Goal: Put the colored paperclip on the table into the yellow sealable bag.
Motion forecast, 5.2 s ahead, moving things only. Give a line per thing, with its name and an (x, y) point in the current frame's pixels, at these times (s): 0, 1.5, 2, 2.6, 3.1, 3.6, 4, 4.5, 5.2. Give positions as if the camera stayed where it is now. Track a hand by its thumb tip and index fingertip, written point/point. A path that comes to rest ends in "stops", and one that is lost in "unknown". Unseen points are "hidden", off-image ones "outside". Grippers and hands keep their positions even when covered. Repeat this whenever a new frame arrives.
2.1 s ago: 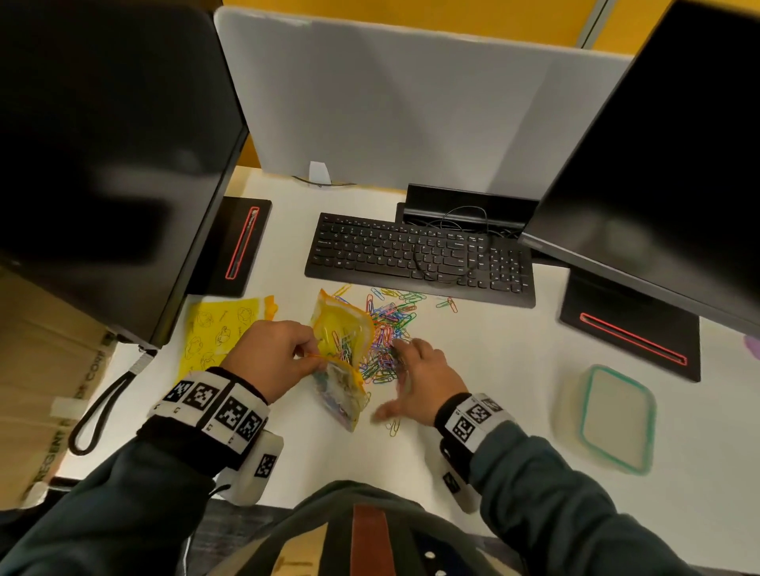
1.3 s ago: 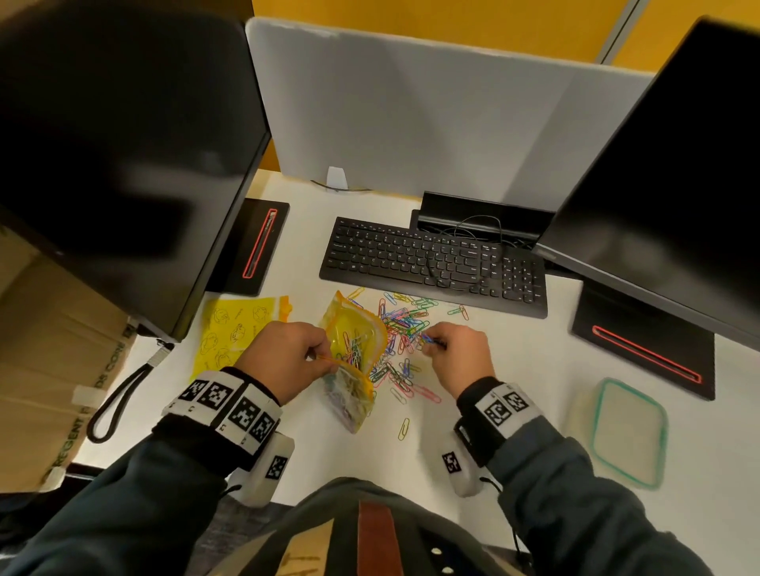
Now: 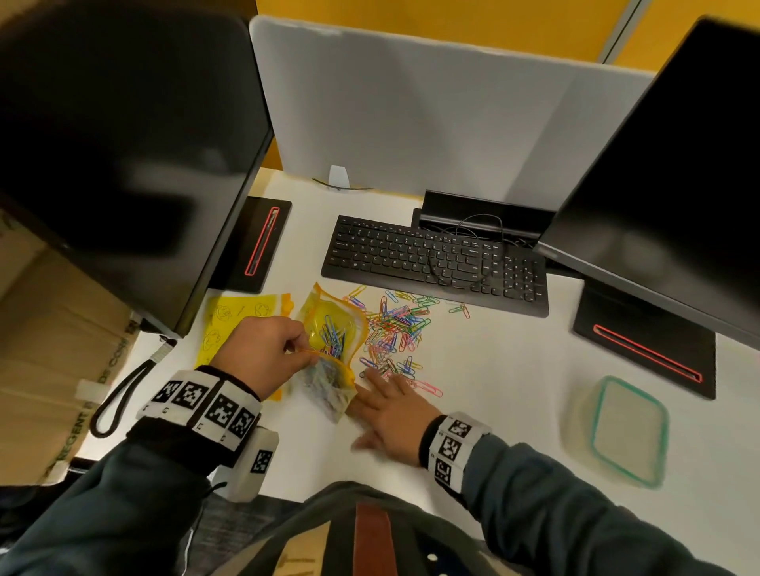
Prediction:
open yellow zip bag: (331, 352) (337, 352) (350, 355) (340, 359) (299, 332) (309, 342) (319, 345) (328, 349) (347, 365)
left hand: (319, 359)/(309, 358) (324, 356)/(313, 354) (337, 355)/(325, 356) (324, 362)/(319, 363) (285, 338)/(278, 339) (295, 349)/(288, 349) (305, 352)/(300, 351) (315, 357)/(309, 353) (333, 368)/(327, 364)
right hand: (351, 441)/(346, 395) (408, 366)/(401, 358) (424, 346)/(412, 341) (422, 369)/(421, 355) (354, 438)/(341, 392) (403, 381)/(424, 327) (386, 357)/(408, 310) (406, 345)/(401, 334) (434, 351)/(429, 347)

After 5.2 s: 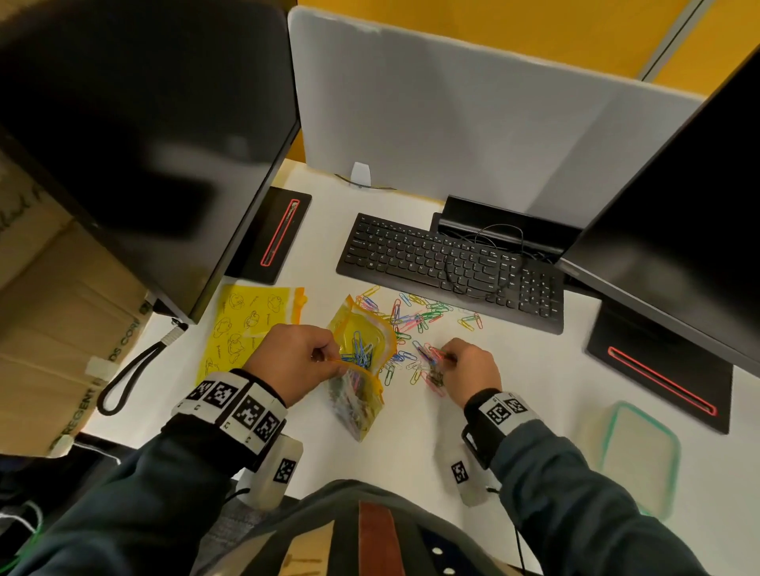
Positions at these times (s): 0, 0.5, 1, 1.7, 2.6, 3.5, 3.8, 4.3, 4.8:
open yellow zip bag: (360, 367) (376, 373) (368, 370) (364, 365) (405, 341) (523, 375) (519, 390) (503, 380) (515, 389)
bunch of colored paperclips: (411, 338) (432, 326) (432, 326) (415, 323) hidden (412, 329) (417, 329) (434, 334) (414, 315)
left hand: (346, 368)/(340, 364) (366, 370)/(359, 365) (351, 377)/(348, 376) (350, 369)/(344, 367) (396, 343)/(387, 341) (417, 373)/(381, 330) (396, 348)/(392, 342) (423, 320)/(422, 316) (516, 372)/(518, 356)
right hand: (445, 359)/(440, 355) (382, 350)/(387, 337) (477, 344)/(460, 308) (427, 369)/(422, 354) (420, 311)/(421, 296) (553, 359)/(552, 345) (548, 368)/(546, 355) (527, 358)/(526, 345) (534, 365)/(528, 348)

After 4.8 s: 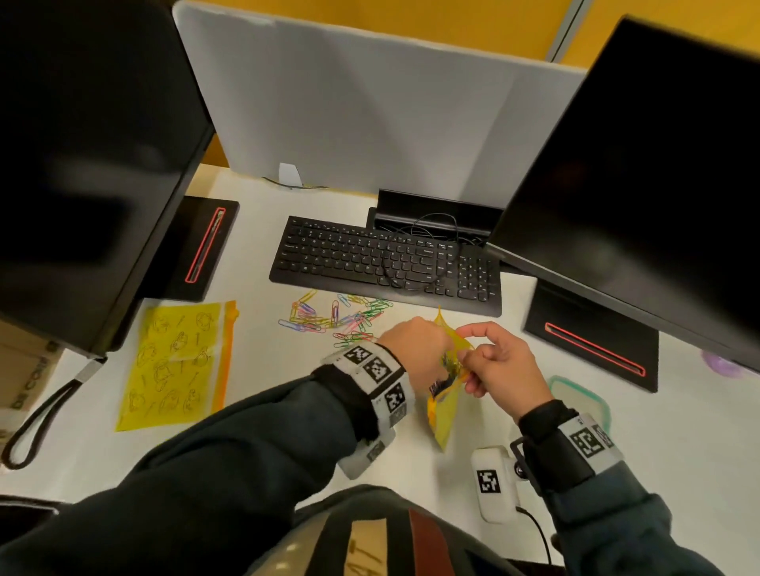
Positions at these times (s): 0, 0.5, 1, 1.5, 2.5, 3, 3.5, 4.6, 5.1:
bunch of colored paperclips: (341, 318) (355, 337) (340, 330) (342, 336) (353, 362) (362, 363) hidden (368, 355) (369, 354)
left hand: (444, 364)/(448, 346) (357, 327)/(361, 298) (379, 341)/(368, 310) (396, 343)/(371, 313) (341, 396)/(318, 337) (333, 352)/(330, 351) (435, 341)/(433, 329) (359, 383)/(347, 355) (352, 364)/(349, 354)
right hand: (463, 353)/(455, 338) (479, 361)/(474, 348) (480, 373)/(473, 359) (479, 375)/(472, 361) (477, 367)/(471, 353) (478, 368)/(471, 354) (475, 366)/(469, 351) (480, 366)/(475, 352) (484, 363)/(479, 350)

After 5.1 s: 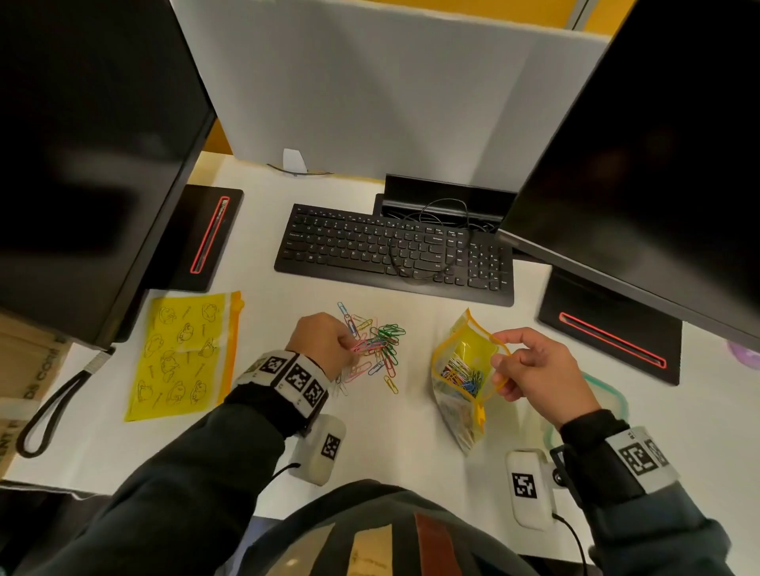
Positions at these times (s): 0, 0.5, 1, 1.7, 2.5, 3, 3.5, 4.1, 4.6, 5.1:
open yellow zip bag: (463, 376) (466, 379) (463, 376) (464, 379) (469, 379) (467, 379) (469, 378) (468, 371) (389, 312) (279, 329)
bunch of colored paperclips: (374, 346) (368, 332) (371, 350) (366, 353) (373, 349) (379, 348) (390, 342) (377, 325) (382, 328) (388, 330)
left hand: (357, 356)/(355, 345) (476, 354)/(478, 338) (326, 341)/(360, 302) (337, 407)/(313, 344) (352, 356)/(339, 299) (357, 358)/(354, 344) (372, 335)/(366, 338) (407, 369)/(441, 374) (352, 322)/(373, 317) (248, 335)/(262, 331)
right hand: (494, 356)/(489, 342) (493, 357)/(491, 343) (495, 357)/(489, 343) (495, 359)/(489, 342) (499, 364)/(494, 348) (496, 362)/(491, 346) (496, 359)/(491, 345) (501, 349)/(489, 334) (436, 275)/(431, 261) (328, 366)/(302, 336)

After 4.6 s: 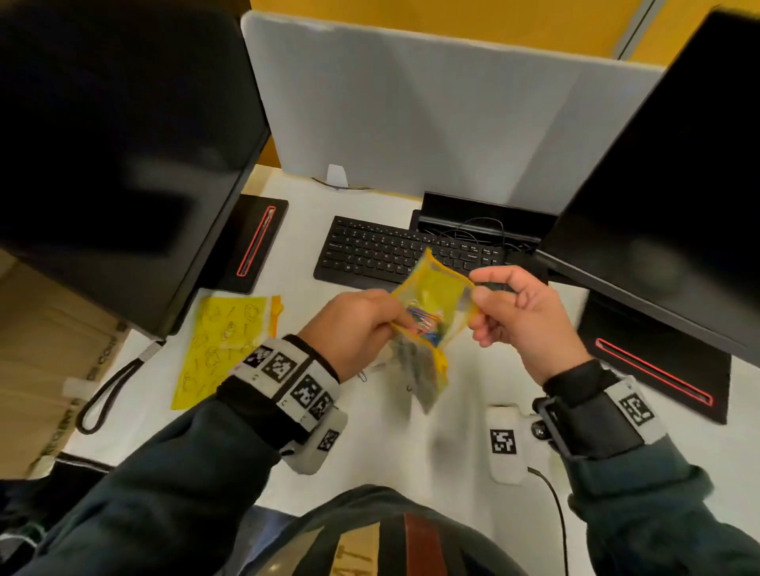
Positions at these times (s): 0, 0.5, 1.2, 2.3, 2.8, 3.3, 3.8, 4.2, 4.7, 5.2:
open yellow zip bag: (427, 324) (320, 333) (327, 338) (363, 369) (355, 362) (341, 357) (353, 361) (347, 357) stops
bunch of colored paperclips: (417, 339) (421, 342) (386, 354) (411, 391) (409, 383) (413, 387) (414, 389) (414, 389) (414, 378) (420, 370)
left hand: (392, 331)/(411, 328) (292, 336)/(305, 334) (299, 341)/(312, 338) (345, 350)/(357, 315) (336, 351)/(346, 314) (322, 348)/(333, 311) (342, 356)/(350, 314) (334, 351)/(340, 310) stops
right hand: (476, 291)/(471, 277) (360, 373)/(337, 342) (384, 371)/(377, 343) (371, 316)/(368, 309) (413, 412)/(416, 350) (440, 380)/(426, 377) (398, 318)/(396, 309) (420, 369)/(406, 366) (408, 435)/(403, 383) (400, 424)/(391, 381)

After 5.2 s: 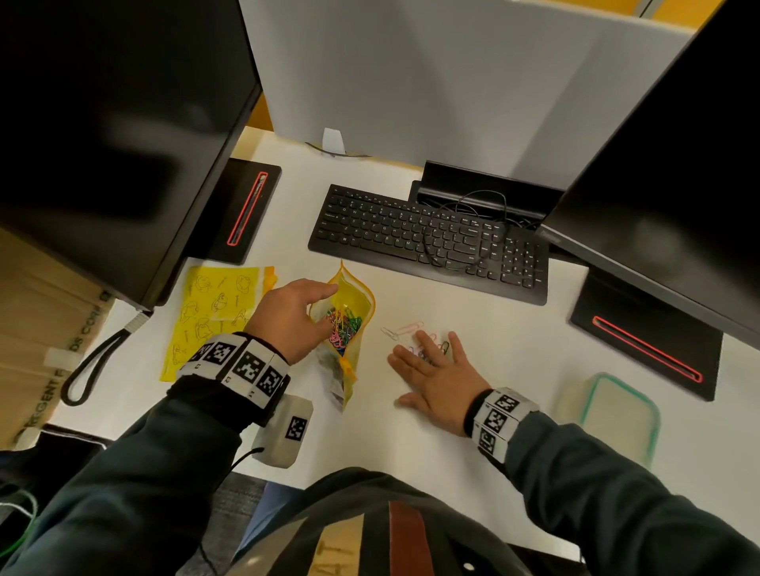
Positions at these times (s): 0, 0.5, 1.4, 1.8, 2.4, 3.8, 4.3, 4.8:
open yellow zip bag: (344, 333) (345, 331) (349, 332) (353, 338) (356, 333) (351, 331) (345, 330) (295, 328)
bunch of colored paperclips: (420, 344) (424, 357) (424, 368) (421, 370) (426, 369) hidden hidden hidden
left hand: (329, 321)/(336, 284) (332, 319)/(340, 283) (338, 321)/(346, 285) (351, 320)/(357, 282) (350, 320)/(356, 281) (342, 318)/(349, 281) (332, 319)/(339, 280) (272, 329)/(279, 285)
right hand: (397, 398)/(388, 355) (442, 364)/(405, 325) (452, 357)/(437, 352) (366, 309)/(368, 296) (449, 363)/(438, 357) (421, 372)/(417, 363) (433, 363)/(418, 363) (387, 321)/(383, 319)

